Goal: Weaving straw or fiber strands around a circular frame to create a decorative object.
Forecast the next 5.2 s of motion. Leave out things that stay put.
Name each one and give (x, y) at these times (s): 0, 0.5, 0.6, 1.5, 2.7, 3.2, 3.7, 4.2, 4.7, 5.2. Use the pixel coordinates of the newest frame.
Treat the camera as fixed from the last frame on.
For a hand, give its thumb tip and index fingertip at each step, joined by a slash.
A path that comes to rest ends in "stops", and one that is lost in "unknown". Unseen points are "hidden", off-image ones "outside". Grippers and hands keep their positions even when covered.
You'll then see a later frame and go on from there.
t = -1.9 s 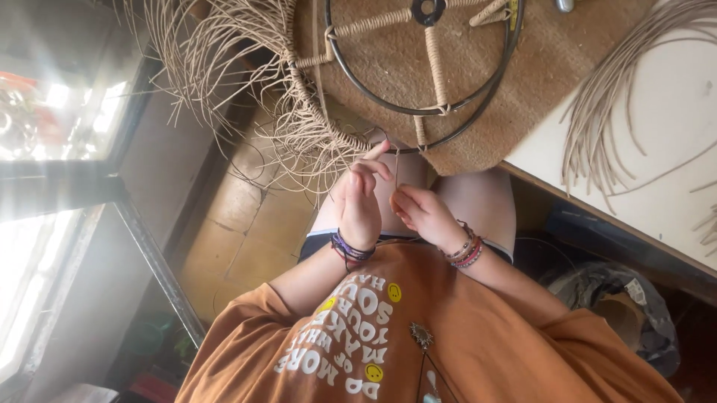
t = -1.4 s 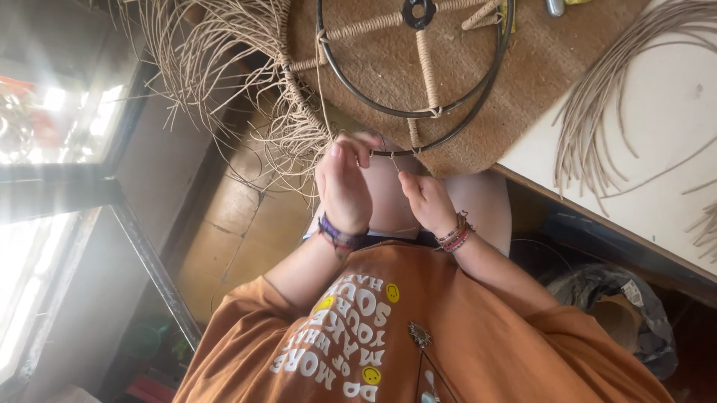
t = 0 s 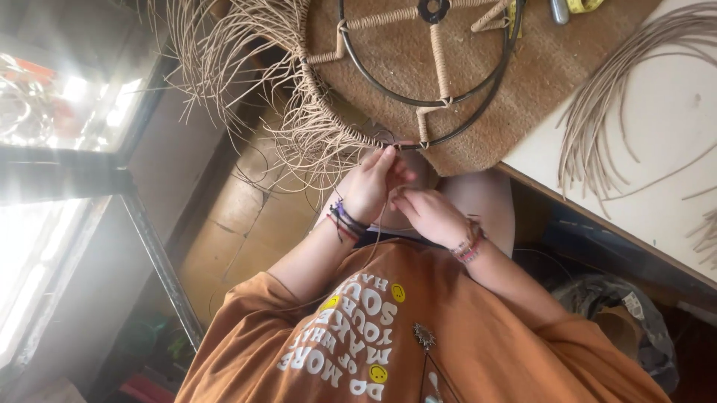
tan fiber strand: hidden hidden hidden hidden hidden (551, 190) (529, 260) (544, 266) (539, 200) (541, 194)
left hand: (392, 148)/(402, 156) (389, 150)/(408, 152) (390, 154)/(407, 153) (377, 181)/(372, 163) (610, 146)/(614, 145) (526, 111)/(546, 120) (537, 147)/(555, 151) (555, 182)/(574, 189) (534, 75)/(547, 77) (517, 102)/(537, 108)
right hand: (393, 196)/(398, 207) (397, 144)/(404, 140) (397, 146)/(402, 140) (489, 152)/(483, 138) (645, 52)/(639, 53) (615, 172)/(603, 170) (580, 257)/(569, 252) (551, 253)/(540, 251) (533, 255)/(519, 266) (548, 248)/(533, 254)

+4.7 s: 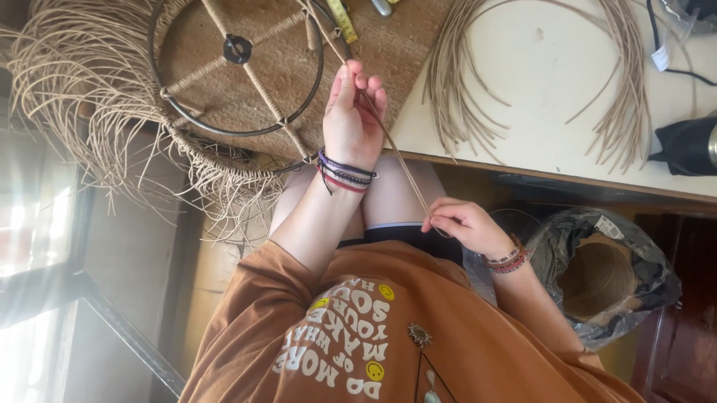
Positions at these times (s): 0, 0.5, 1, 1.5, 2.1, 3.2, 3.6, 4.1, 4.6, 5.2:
tan fiber strand: (406, 170) (401, 165) (302, 149) (310, 161) (300, 169) (286, 167) (283, 166) (276, 168) (284, 174) (263, 172)
left hand: (346, 70)/(356, 67) (322, 100)/(339, 100) (302, 206)/(280, 169) (316, 198)/(316, 201) (271, 146)/(278, 138) (190, 126)/(216, 151) (174, 114)/(199, 142) (199, 136)/(225, 147) (190, 127)/(216, 152) (249, 197)/(262, 222)
right hand: (430, 219)/(424, 233) (445, 207)/(438, 217) (305, 154)/(293, 147) (320, 186)/(311, 188) (312, 175)/(308, 172) (309, 181)/(321, 193) (311, 187)/(327, 198) (306, 186)/(319, 207) (304, 190)/(325, 210) (276, 174)/(255, 156)

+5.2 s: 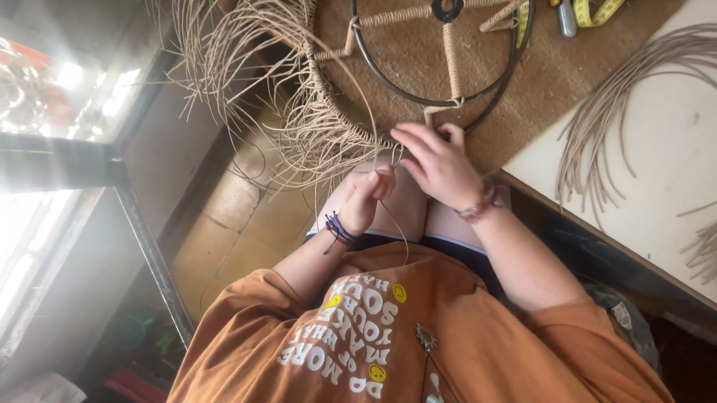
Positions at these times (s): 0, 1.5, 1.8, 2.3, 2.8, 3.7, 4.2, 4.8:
tan fiber strand: hidden hidden (671, 81) (517, 229) (518, 246) (501, 192) (492, 221) (411, 131)
left hand: (374, 173)/(370, 201) (546, 193)/(550, 190) (556, 187)/(559, 191) (479, 136)/(492, 155) (498, 160)/(519, 159) (476, 101)/(491, 113) (422, 163)/(430, 193) (414, 181)/(405, 142)
right hand: (401, 159)/(391, 132) (636, 94)/(634, 86) (678, 91)/(663, 90) (578, 216)/(564, 223) (551, 245)/(540, 243) (515, 256)/(498, 263) (520, 242)/(510, 249) (420, 133)/(418, 135)

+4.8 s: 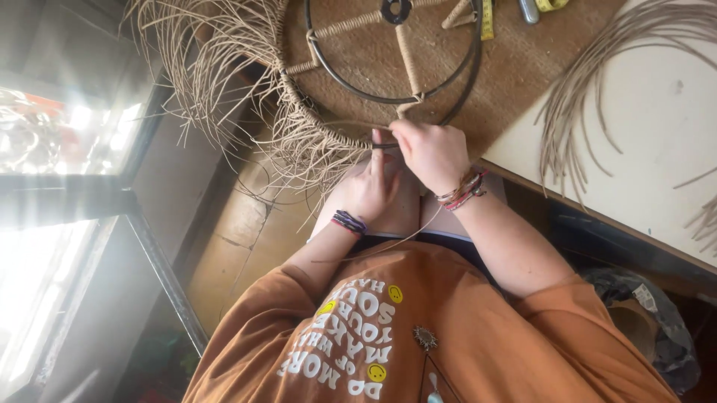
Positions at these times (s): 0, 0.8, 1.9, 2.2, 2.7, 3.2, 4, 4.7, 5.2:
tan fiber strand: (390, 130) (413, 163) (399, 159) (391, 152) (387, 148) (375, 147) hidden hidden hidden
left hand: (400, 178)/(386, 141) (405, 158)/(405, 158) (374, 143)/(395, 157) (326, 87)/(335, 119) (315, 70)/(326, 105) (363, 184)/(359, 211) (355, 187)/(358, 169) (530, 167)/(534, 170) (519, 160)/(534, 163)
right hand: (397, 131)/(396, 133) (418, 173)/(419, 170) (404, 169)/(404, 163) (403, 167)/(411, 183) (396, 178)/(397, 192) (391, 162)/(387, 139) (417, 154)/(412, 132) (606, 62)/(596, 64) (606, 75)/(594, 73)

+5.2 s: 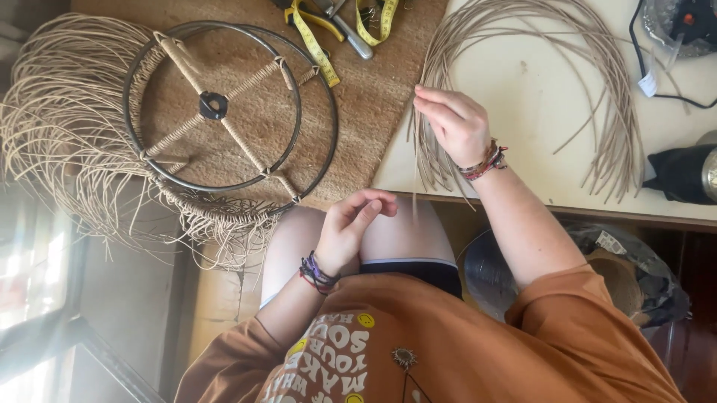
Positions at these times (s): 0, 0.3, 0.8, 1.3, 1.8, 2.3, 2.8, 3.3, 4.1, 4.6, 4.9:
tan fiber strand: (417, 98) (423, 135) (385, 250) (391, 276) (391, 274) (357, 233) (363, 256) (291, 206) (298, 226) (286, 225) (284, 218)
left hand: (377, 200)/(392, 198) (375, 197)/(399, 191) (277, 189)/(298, 195) (317, 206)/(339, 188) (328, 216)/(353, 214) (263, 165)/(277, 164) (224, 252)/(249, 273) (294, 255)/(270, 219) (283, 232)/(289, 228) (271, 243)/(274, 236) (257, 306)/(264, 253)
right hand: (420, 103)/(411, 104) (429, 131)/(416, 136) (480, 214)/(468, 221) (410, 249)/(402, 248) (404, 253)/(398, 252) (416, 281)/(417, 293) (427, 255)/(423, 263) (290, 214)/(278, 206) (308, 242)/(309, 238) (302, 221)/(296, 223) (297, 225)/(289, 226)

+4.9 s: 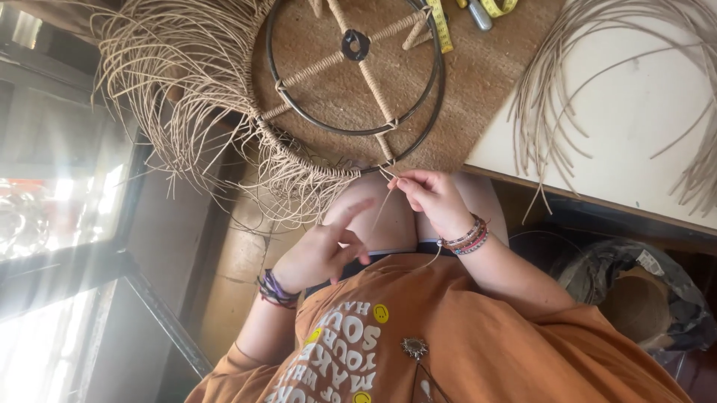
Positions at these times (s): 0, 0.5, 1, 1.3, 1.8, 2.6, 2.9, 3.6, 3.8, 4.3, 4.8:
tan fiber strand: (387, 171) (376, 176) (369, 169) (369, 171) (362, 184) hidden hidden hidden hidden hidden hidden
tan fiber strand: hidden hidden hidden hidden hidden hidden hidden (579, 196) (504, 224) (487, 249) (485, 239)
left hand: (358, 252)/(373, 200) (315, 142)/(337, 172) (281, 107)/(302, 134) (288, 158)/(311, 171) (370, 232)/(369, 250) (349, 225)/(355, 197) (452, 214)/(460, 206) (510, 169)/(531, 164) (454, 160)/(470, 172) (409, 155)/(430, 158) (476, 187)/(501, 181)
right hand: (399, 180)/(390, 181) (385, 188)/(390, 196) (386, 190)/(397, 201) (386, 198)/(382, 208) (362, 180)/(359, 164) (400, 183)/(392, 173) (570, 125)/(562, 116) (551, 183)/(537, 187) (558, 202)/(541, 212) (556, 235)/(544, 235) (506, 244)/(496, 243)

